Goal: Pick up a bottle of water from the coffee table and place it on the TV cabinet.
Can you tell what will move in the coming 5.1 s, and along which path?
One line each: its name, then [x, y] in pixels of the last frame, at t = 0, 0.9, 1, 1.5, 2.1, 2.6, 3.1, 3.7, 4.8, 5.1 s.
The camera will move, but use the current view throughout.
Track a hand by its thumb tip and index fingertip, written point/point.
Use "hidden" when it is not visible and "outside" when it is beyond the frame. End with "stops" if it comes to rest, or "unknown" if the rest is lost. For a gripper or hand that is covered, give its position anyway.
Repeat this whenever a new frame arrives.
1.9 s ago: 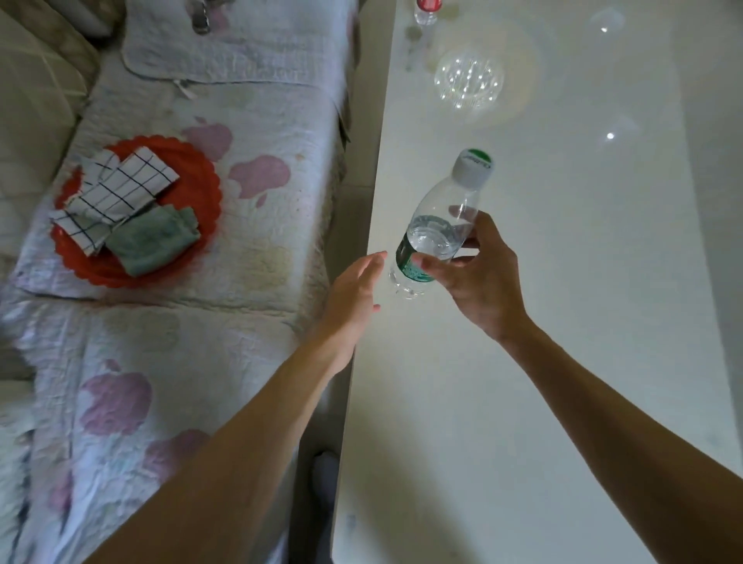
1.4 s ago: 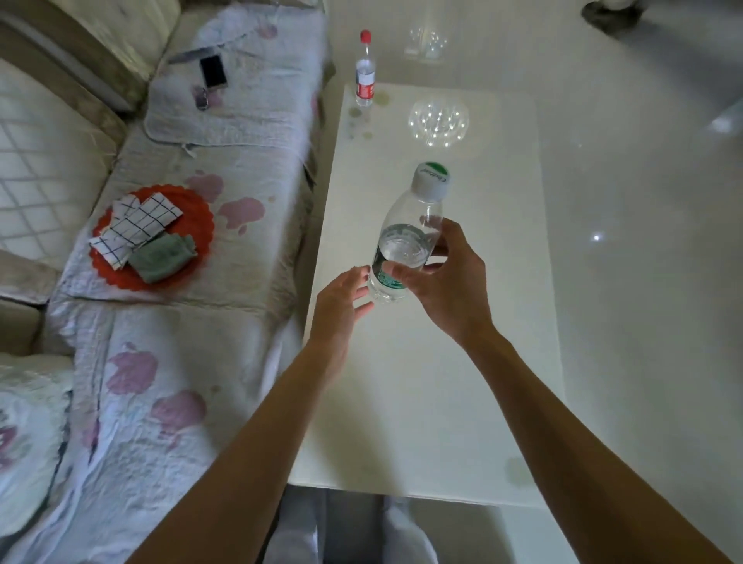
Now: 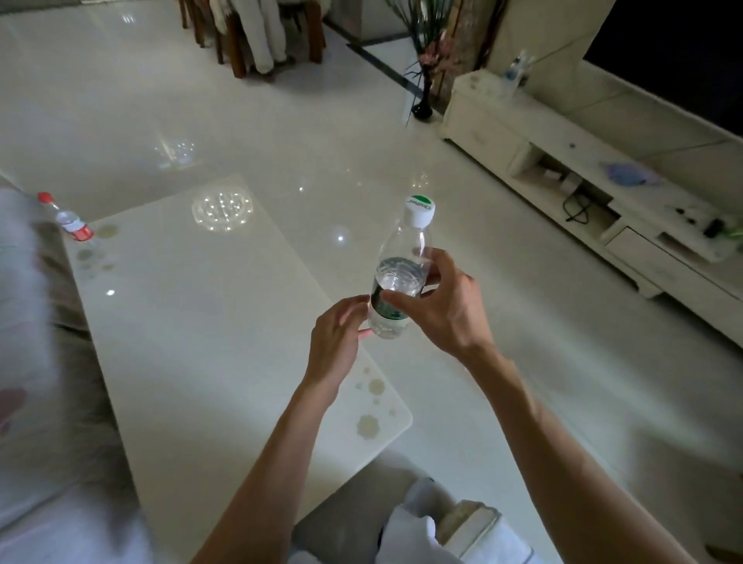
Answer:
green-label water bottle with white and green cap: [401, 271] [591, 167] [587, 150] [585, 67] [588, 9] outside outside outside outside outside
left hand: [363, 306]/[376, 301] [552, 195]/[555, 193] [549, 179]/[554, 177] [554, 96]/[555, 97] [561, 40]/[561, 37] [530, 14]/[532, 13] outside outside outside outside
right hand: [385, 293]/[416, 251] [580, 175]/[600, 159] [575, 158]/[595, 144] [576, 74]/[590, 67] [584, 11]/[593, 4] outside outside outside outside outside

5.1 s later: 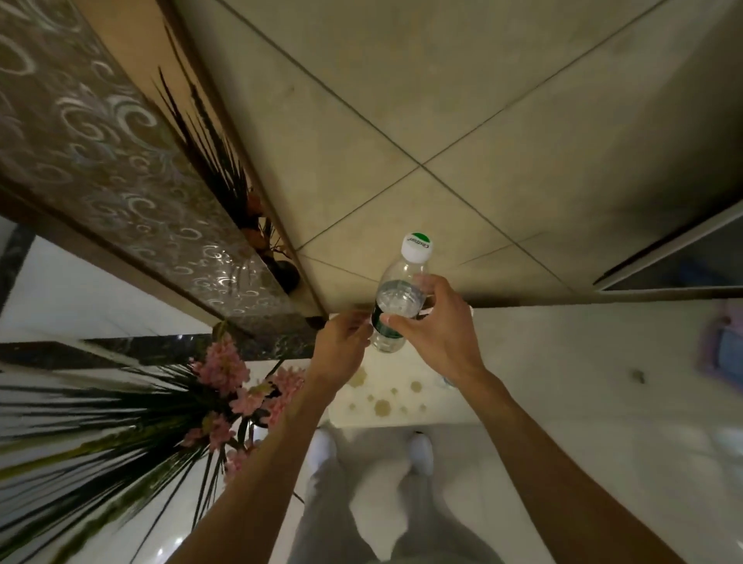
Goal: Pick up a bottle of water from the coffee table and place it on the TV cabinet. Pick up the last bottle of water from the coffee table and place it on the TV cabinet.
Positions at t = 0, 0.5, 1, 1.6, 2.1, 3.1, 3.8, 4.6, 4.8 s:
green-label water bottle with white and green cap: [401, 295] [391, 344] [410, 361] [422, 349] [426, 345] [426, 351] [426, 351] hidden hidden
left hand: [370, 323]/[379, 318] [364, 353]/[374, 347] [391, 365]/[397, 356] [405, 349]/[415, 341] [409, 348]/[417, 342] [434, 370]/[429, 370] outside unknown
right hand: [381, 315]/[413, 280] [372, 350]/[406, 340] [395, 362]/[424, 359] [409, 349]/[437, 351] [414, 348]/[442, 351] [549, 475]/[552, 468] outside unknown

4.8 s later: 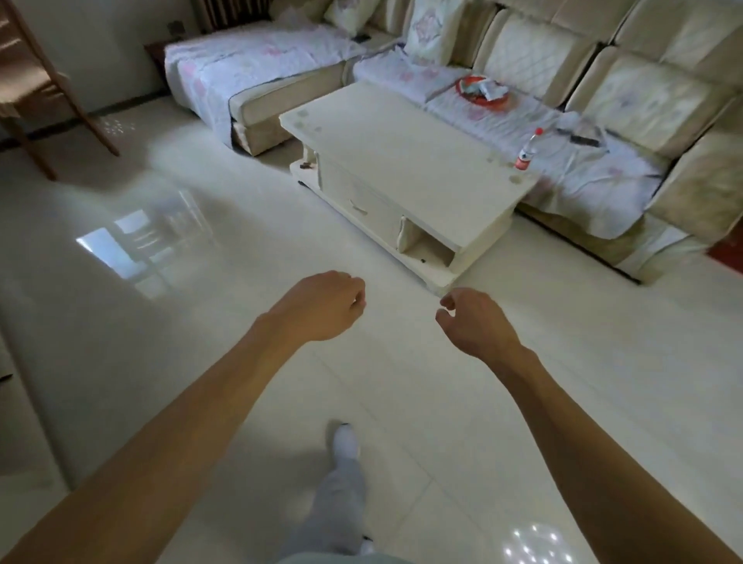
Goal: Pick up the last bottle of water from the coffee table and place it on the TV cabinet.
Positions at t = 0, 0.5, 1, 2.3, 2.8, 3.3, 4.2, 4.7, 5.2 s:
red-label water bottle with red cap: [528, 150] [528, 150] [528, 150] [528, 150] [528, 150] [531, 150] [552, 94] [563, 42] [572, 38]
left hand: [364, 293]/[356, 296] [476, 202]/[465, 209] [564, 167]/[551, 172] [555, 90]/[546, 100] [544, 116]/[538, 121] [521, 151]/[517, 155] [538, 108]/[540, 110] [550, 64]/[554, 64] [570, 67]/[568, 68]
right hand: [440, 307]/[444, 298] [537, 232]/[542, 231] [619, 200]/[620, 202] [599, 107]/[597, 111] [574, 123]/[570, 127] [533, 152]/[533, 143] [553, 93]/[551, 91] [569, 39]/[563, 36] [589, 35]/[569, 30]

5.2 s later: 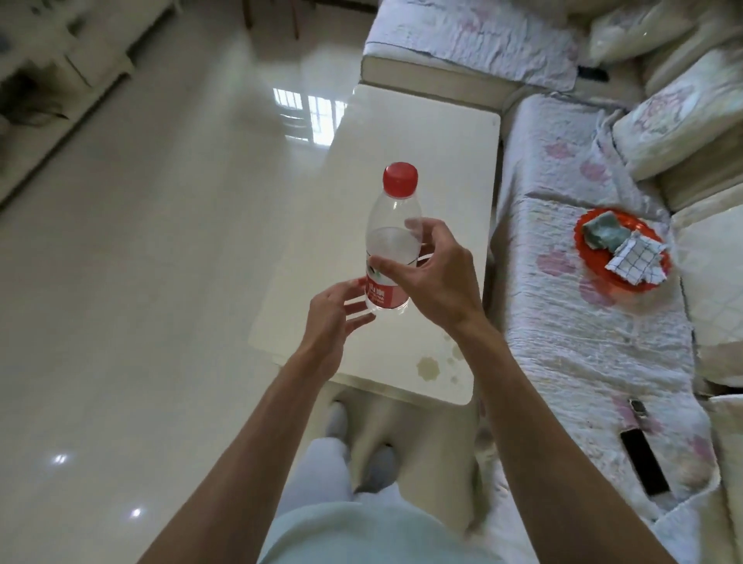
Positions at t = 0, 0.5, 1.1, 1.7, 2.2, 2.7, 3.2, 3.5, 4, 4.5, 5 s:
red-label water bottle with red cap: [392, 241] [85, 259] outside outside outside outside outside outside outside outside outside
left hand: [354, 282]/[373, 283] [85, 317]/[112, 309] outside outside outside outside outside outside outside outside outside
right hand: [371, 257]/[410, 221] [49, 287]/[96, 225] outside outside outside outside outside outside outside outside outside

